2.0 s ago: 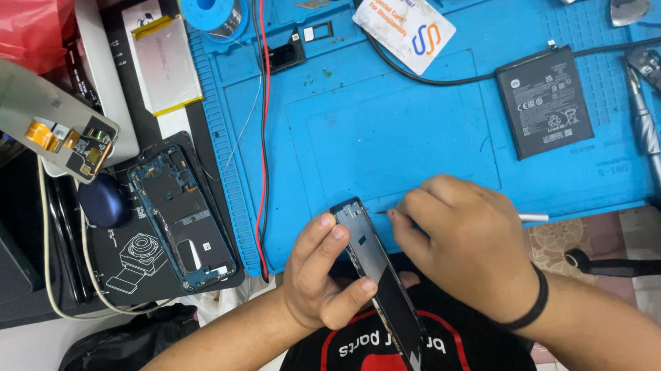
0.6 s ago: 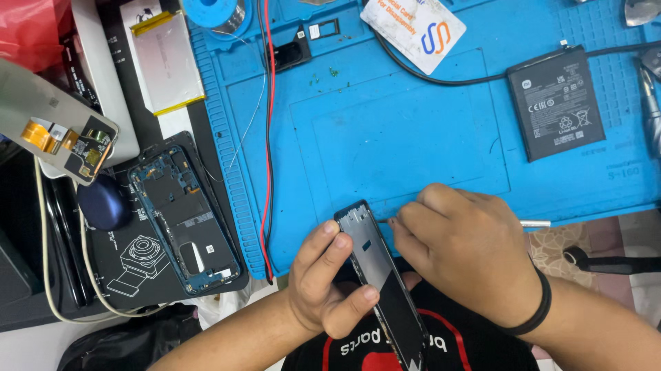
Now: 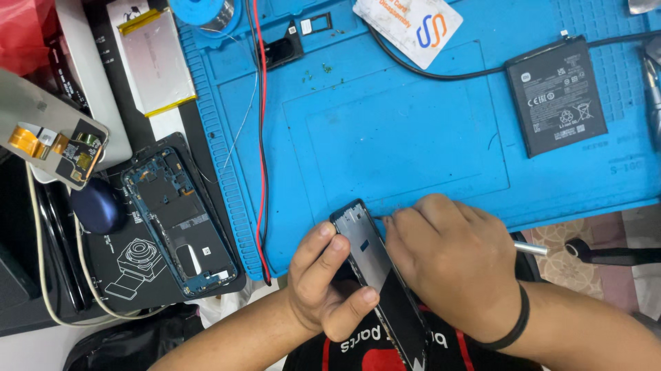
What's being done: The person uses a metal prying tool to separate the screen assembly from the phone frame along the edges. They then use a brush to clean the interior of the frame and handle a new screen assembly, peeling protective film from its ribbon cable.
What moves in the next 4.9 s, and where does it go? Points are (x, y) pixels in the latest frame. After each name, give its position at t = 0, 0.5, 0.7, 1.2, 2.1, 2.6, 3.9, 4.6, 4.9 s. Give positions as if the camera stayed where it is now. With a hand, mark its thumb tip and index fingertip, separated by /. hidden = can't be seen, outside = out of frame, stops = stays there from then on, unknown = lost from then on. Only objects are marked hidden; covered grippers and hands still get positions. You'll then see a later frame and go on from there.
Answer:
phone frame with silver and black plate: (379, 283) (372, 285) (371, 283) (370, 284) (374, 284) (373, 285) (374, 289) (373, 290) (328, 292)
silver craft knife prying tool: (461, 234) (458, 227) (457, 226) (456, 226) (459, 225) (472, 248) (502, 305) (501, 292) (495, 282)
left hand: (378, 266)/(368, 290) (398, 265)/(351, 291) (397, 268)/(349, 290) (391, 267)/(352, 291) (380, 268)/(359, 289) (377, 269)/(358, 290) (405, 269)/(366, 290) (406, 271)/(361, 290) (398, 309)/(291, 246)
right hand: (389, 225)/(408, 235) (389, 223)/(408, 229) (388, 219)/(407, 226) (384, 221)/(405, 227) (388, 225)/(406, 228) (398, 253)/(415, 255) (428, 303)/(440, 300) (430, 282)/(445, 280) (454, 271)/(469, 266)

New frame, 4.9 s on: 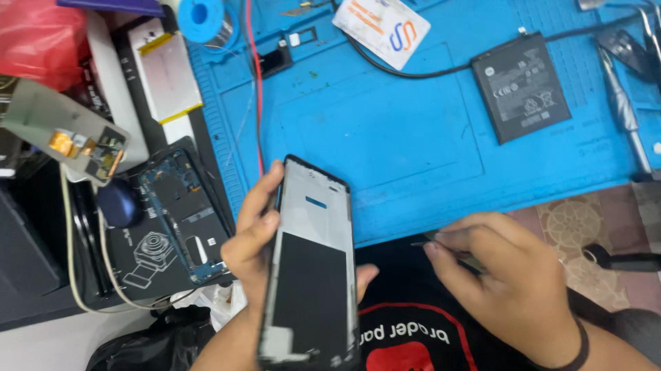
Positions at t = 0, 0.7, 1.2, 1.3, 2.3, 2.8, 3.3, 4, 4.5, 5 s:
phone frame with silver and black plate: (312, 258) (279, 233) (354, 225) (356, 221) (340, 220) (343, 221) (342, 218) stops
silver craft knife prying tool: (475, 258) (491, 211) (489, 202) (475, 194) (412, 151) (416, 173) (430, 211) (430, 210) (442, 239) (474, 264)
left hand: (378, 277)/(277, 214) (228, 279)/(332, 200) (342, 219)/(373, 209) (351, 220)/(365, 200) (335, 222)/(334, 179) (340, 223)/(340, 183) (342, 222)/(337, 176) (340, 217)/(332, 171) (343, 223)/(328, 177) (337, 220)/(325, 175)
right hand: (437, 250)/(451, 244) (455, 212)/(467, 210) (448, 206)/(460, 196) (441, 200)/(448, 188) (355, 150)/(371, 151) (353, 164)/(369, 171) (367, 208)/(377, 207) (368, 210)/(384, 210) (372, 230)/(385, 230) (402, 261)/(415, 260)

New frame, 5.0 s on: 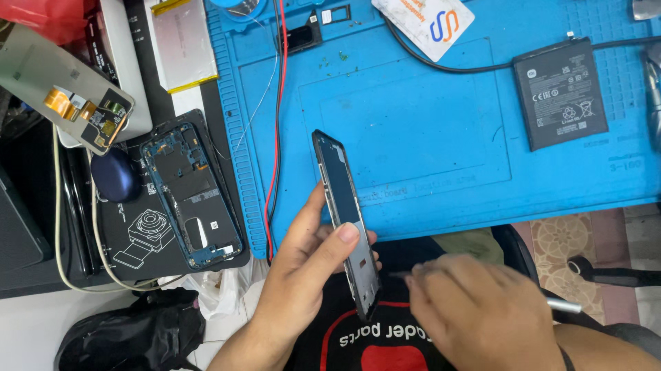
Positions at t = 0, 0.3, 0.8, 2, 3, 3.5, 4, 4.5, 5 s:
phone frame with silver and black plate: (346, 224) (344, 225) (343, 224) (341, 226) (245, 161) (269, 164) (283, 166) (291, 165) (315, 160)
silver craft knife prying tool: (483, 290) (466, 266) (460, 268) (465, 278) (450, 138) (439, 139) (565, 84) (615, 74) (615, 74)
left hand: (346, 231)/(334, 179) (343, 231)/(327, 178) (344, 232)/(328, 180) (346, 237)/(328, 181) (209, 186)/(273, 137) (214, 175)/(286, 137) (228, 176)/(299, 140) (243, 170)/(312, 137) (317, 170)/(337, 138)
right hand: (409, 279)/(423, 280) (399, 258)/(414, 259) (394, 258)/(410, 260) (397, 271)/(410, 271) (499, 113)/(522, 113) (444, 171)/(446, 139) (565, 111)/(569, 88) outside outside

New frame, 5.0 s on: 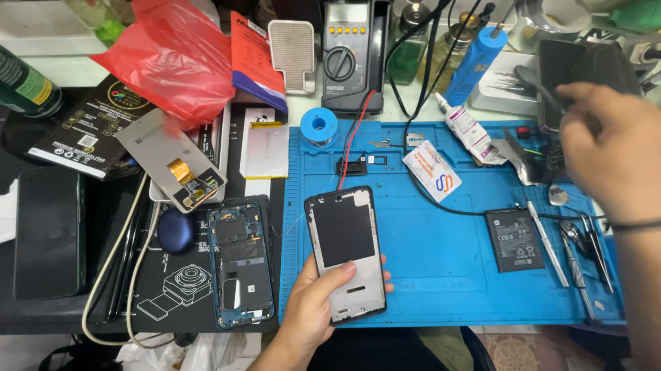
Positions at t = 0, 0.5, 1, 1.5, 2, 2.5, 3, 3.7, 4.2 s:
phone frame with silver and black plate: (346, 256) (377, 272) (334, 234) (350, 230) (287, 218) (293, 225) (295, 223) (365, 256) (296, 228)
green and black brush: (573, 111) (518, 220) (462, 322) (421, 289) (459, 289) (435, 307) (417, 320) (382, 269) (384, 343)
left hand: (348, 264)/(364, 242) (377, 277)/(386, 252) (338, 251)/(355, 226) (308, 223)/(377, 216) (243, 233)/(313, 203) (256, 235)/(315, 210) (254, 234)/(314, 206) (325, 256)/(370, 238) (248, 248)/(326, 213)
right hand: (567, 119)/(565, 102) (507, 230)/(476, 200) (458, 336)/(417, 320) (416, 303)/(387, 285) (457, 305)/(428, 269) (429, 329)/(405, 290) (411, 340)/(386, 302) (379, 287)/(352, 246) (377, 354)/(348, 324)

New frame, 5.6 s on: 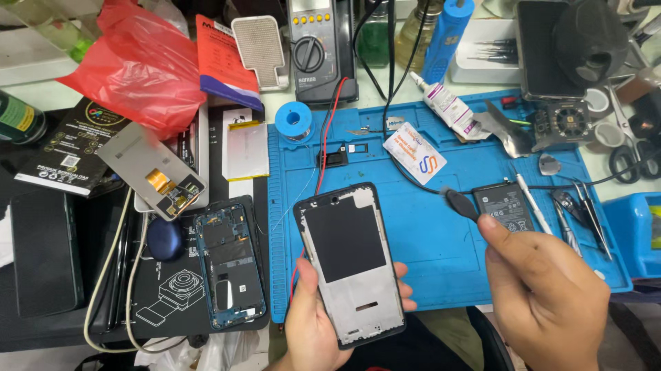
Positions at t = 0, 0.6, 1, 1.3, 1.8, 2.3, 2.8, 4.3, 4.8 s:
phone frame with silver and black plate: (351, 265) (373, 278) (385, 279) (383, 282) (380, 292) (361, 305) (352, 312) (337, 300) (337, 293)
silver craft knife prying tool: (533, 204) (533, 204) (533, 204) (533, 204) (533, 204) (533, 204) (533, 204) (539, 223) (474, 228)
green and black brush: (506, 242) (453, 239) (408, 251) (419, 290) (515, 182) (526, 162) stops
left hand: (294, 259)/(376, 244) (318, 261)/(400, 258) (342, 278)/(389, 268) (333, 277)/(386, 267) (332, 277)/(409, 271) (333, 276)/(383, 300) (316, 262)/(359, 279) (383, 330)/(340, 239) (382, 320)/(338, 233)
right hand: (488, 253)/(488, 222) (458, 234)/(448, 199) (411, 275)/(394, 240) (421, 301)/(402, 277) (512, 206)/(510, 166) (410, 324)/(383, 294) (399, 316)/(399, 308) (516, 177)/(522, 168) (437, 246)/(429, 229)

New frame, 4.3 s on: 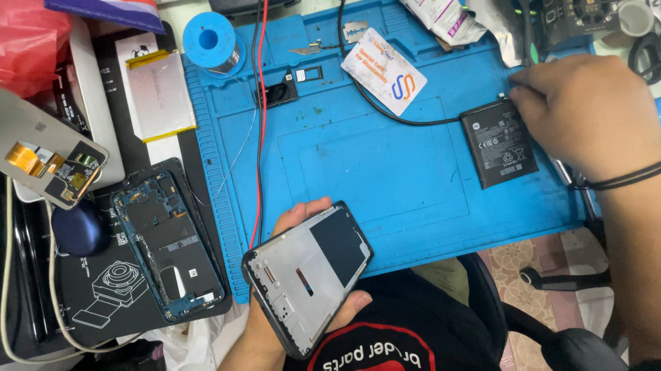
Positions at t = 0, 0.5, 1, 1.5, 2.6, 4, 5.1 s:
phone frame with silver and black plate: (308, 276) (308, 267) (292, 250) (292, 250) (312, 271) stops
silver craft knife prying tool: (545, 149) (470, 172) (412, 179) (416, 182) (429, 209) (428, 204) (426, 201)
left hand: (366, 299)/(302, 202) (363, 288)/(300, 195) (341, 279)/(289, 187) (343, 273)/(289, 186) (369, 291)/(309, 199) (375, 283)/(314, 197) (370, 282)/(315, 203)
right hand: (515, 92)/(523, 79) (423, 194)/(412, 174) (360, 200)/(366, 193) (363, 199)/(370, 194) (362, 208)/(369, 208) (366, 213)/(377, 214) (361, 205)/(372, 206)

